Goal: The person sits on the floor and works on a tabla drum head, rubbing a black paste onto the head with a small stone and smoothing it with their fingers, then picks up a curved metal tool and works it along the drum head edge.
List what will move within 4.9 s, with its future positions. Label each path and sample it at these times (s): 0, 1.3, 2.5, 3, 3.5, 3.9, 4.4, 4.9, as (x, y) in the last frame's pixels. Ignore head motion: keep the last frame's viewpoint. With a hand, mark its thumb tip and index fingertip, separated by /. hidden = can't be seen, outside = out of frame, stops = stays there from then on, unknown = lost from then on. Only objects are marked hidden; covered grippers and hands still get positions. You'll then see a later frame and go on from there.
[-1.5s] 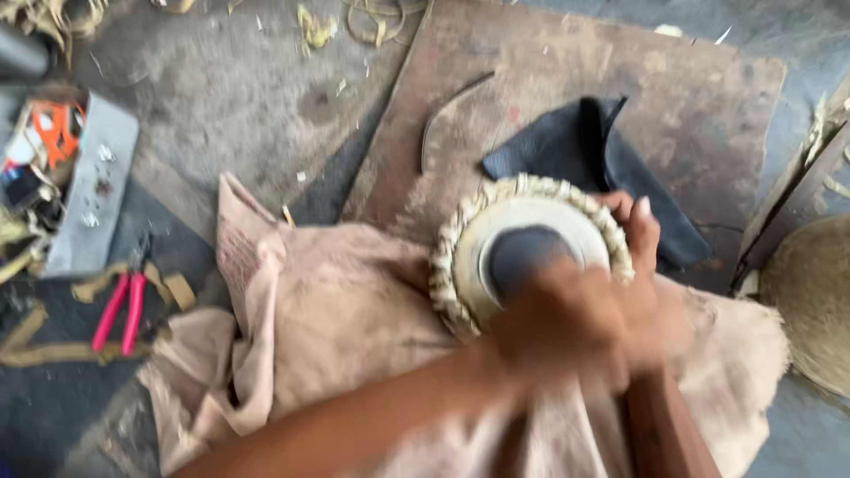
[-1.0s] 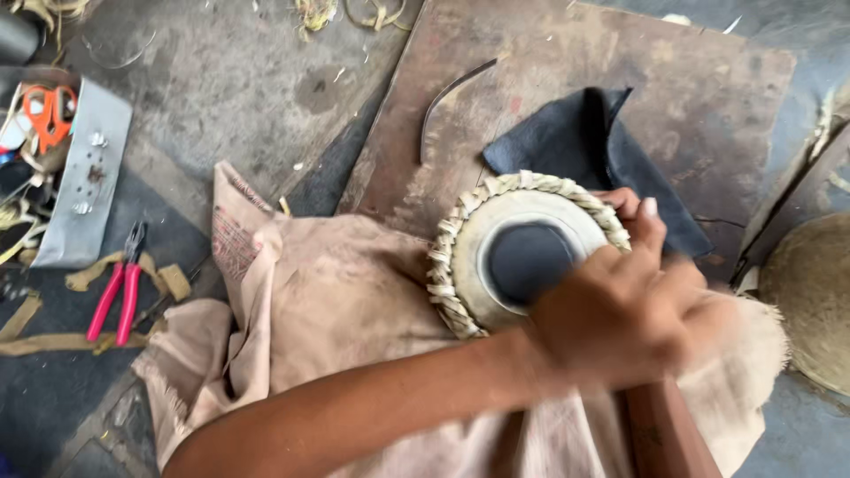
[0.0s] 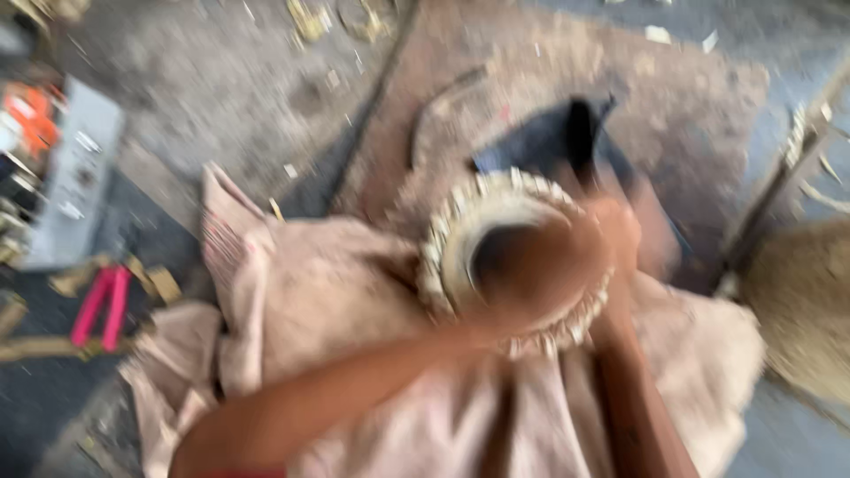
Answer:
small tabla drum with braided rim: (517, 263) (513, 267) (510, 254) (511, 260) (468, 234) (465, 219) (469, 216) (461, 222)
left hand: (672, 282)/(659, 269) (598, 258)/(588, 250) (625, 264)/(618, 254) (628, 318)/(623, 306) (603, 221)/(598, 211) (551, 118)/(546, 106) (552, 125)/(560, 93) (503, 154)/(497, 149)
right hand: (626, 215)/(583, 223) (624, 212)/(576, 216) (630, 214)/(585, 221) (641, 217)/(590, 219) (590, 189)/(558, 204) (560, 170)/(541, 191) (556, 163)/(537, 182) (549, 166)/(529, 184)

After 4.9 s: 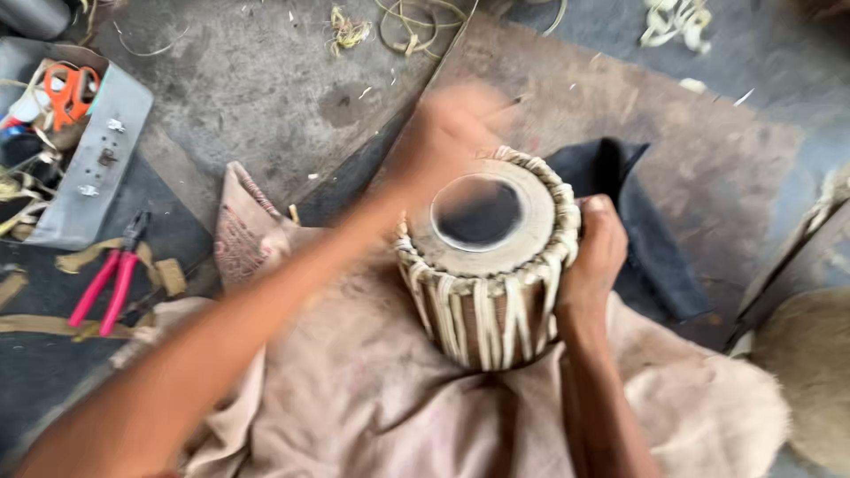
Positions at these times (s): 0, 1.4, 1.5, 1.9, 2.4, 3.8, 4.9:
small tabla drum with braided rim: (487, 252) (469, 261) (470, 256) (495, 260) (549, 333) (548, 303) (575, 297)
left hand: (550, 189)/(544, 184) (573, 193)/(584, 182) (593, 206)/(602, 200) (524, 136)/(528, 138) (528, 245)/(473, 259) (503, 250)/(505, 215) (528, 236)/(540, 199)
right hand: (591, 205)/(565, 221) (573, 207)/(554, 227) (579, 209)/(566, 235) (617, 221)/(583, 231) (677, 267)/(619, 269) (611, 246)/(753, 217) (463, 303)/(479, 277)

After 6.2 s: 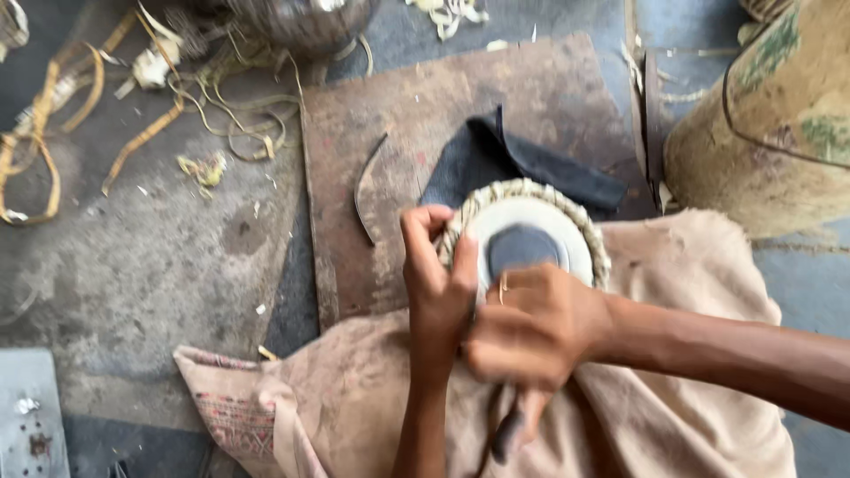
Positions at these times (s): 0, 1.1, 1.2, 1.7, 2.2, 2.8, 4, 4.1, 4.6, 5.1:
small tabla drum with braided rim: (523, 260) (506, 271) (505, 272) (500, 288) (503, 281) (505, 283) (504, 284) (503, 285) (505, 285) hidden
dark blue-grey cloth piece: (505, 162) (492, 184) (489, 187) (518, 179) stops
left hand: (462, 235)/(446, 219) (584, 324)/(522, 245) (584, 327)/(517, 250) (590, 351)/(537, 288) (583, 343)/(519, 264) (587, 348)/(521, 266) (583, 359)/(522, 264) (580, 359)/(522, 266) (586, 363)/(523, 265) unknown
right hand: (513, 275)/(502, 230) (533, 205)/(557, 190) (518, 208)/(545, 185) (564, 137)/(568, 122) (560, 221)/(555, 218) (526, 196)/(538, 199) (556, 152)/(562, 152) (560, 142)/(571, 133) (545, 172)/(544, 162) (565, 153)/(577, 154)

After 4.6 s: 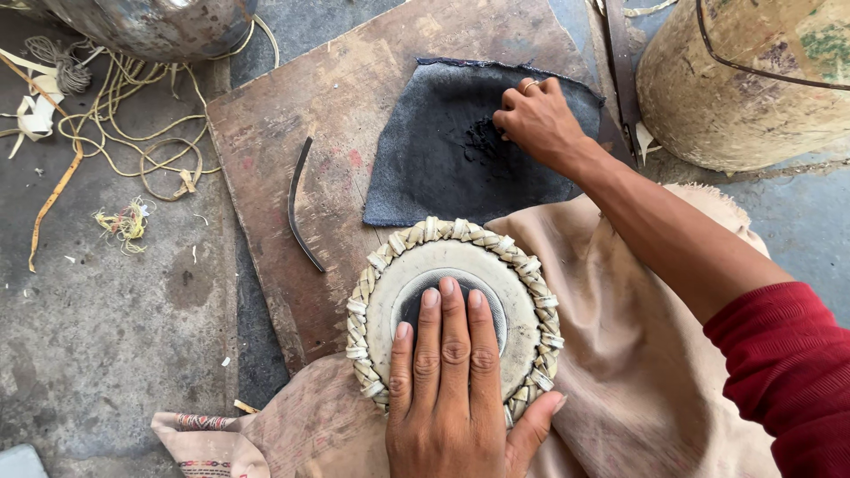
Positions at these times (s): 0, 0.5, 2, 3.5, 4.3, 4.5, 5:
right hand: (504, 131)/(499, 120) (522, 104)/(537, 101) (475, 167)/(471, 130) (521, 133)/(504, 112) (499, 162)/(499, 149) (509, 166)/(505, 159) (519, 156)/(496, 129)

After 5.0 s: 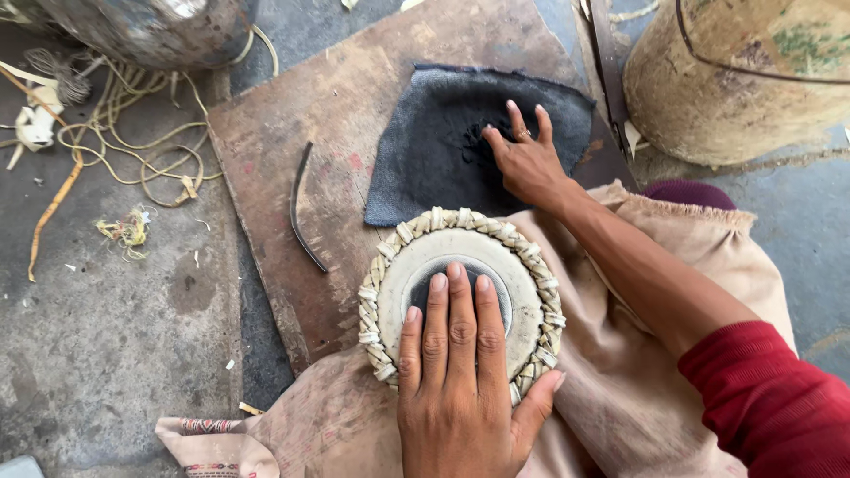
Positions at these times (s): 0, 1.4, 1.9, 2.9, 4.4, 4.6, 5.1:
small tabla drum with braided rim: (460, 305) (458, 310) (464, 321) (478, 335) stops
left hand: (557, 375)/(477, 284) (392, 312)/(360, 265) (389, 318)/(366, 289) (412, 298)/(400, 254) stops
right hand: (513, 158)/(491, 132) (527, 137)/(534, 115) (544, 262)/(628, 228) (558, 391)/(546, 375) (569, 354)/(548, 345) (562, 348)/(557, 338) (568, 371)/(538, 371)

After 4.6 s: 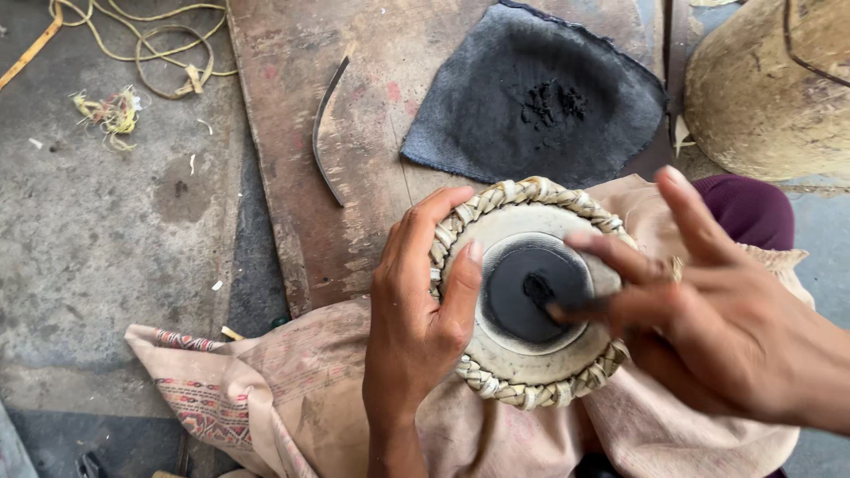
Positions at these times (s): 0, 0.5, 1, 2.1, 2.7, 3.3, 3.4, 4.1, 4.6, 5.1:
left hand: (467, 246)/(462, 193) (470, 242)/(462, 191) (463, 240)/(459, 189) (454, 237)/(452, 189) (471, 186)/(449, 191) (490, 197)/(503, 174) (491, 199)/(504, 176) (499, 211)/(511, 184) stops
right hand: (613, 322)/(621, 310) (602, 346)/(573, 340) (720, 171)/(713, 153) (573, 144)/(564, 119) (617, 125)/(657, 66) (604, 340)/(576, 303) (603, 341)/(563, 308) (618, 343)/(568, 321) (623, 339)/(577, 320) (613, 333)/(577, 316)

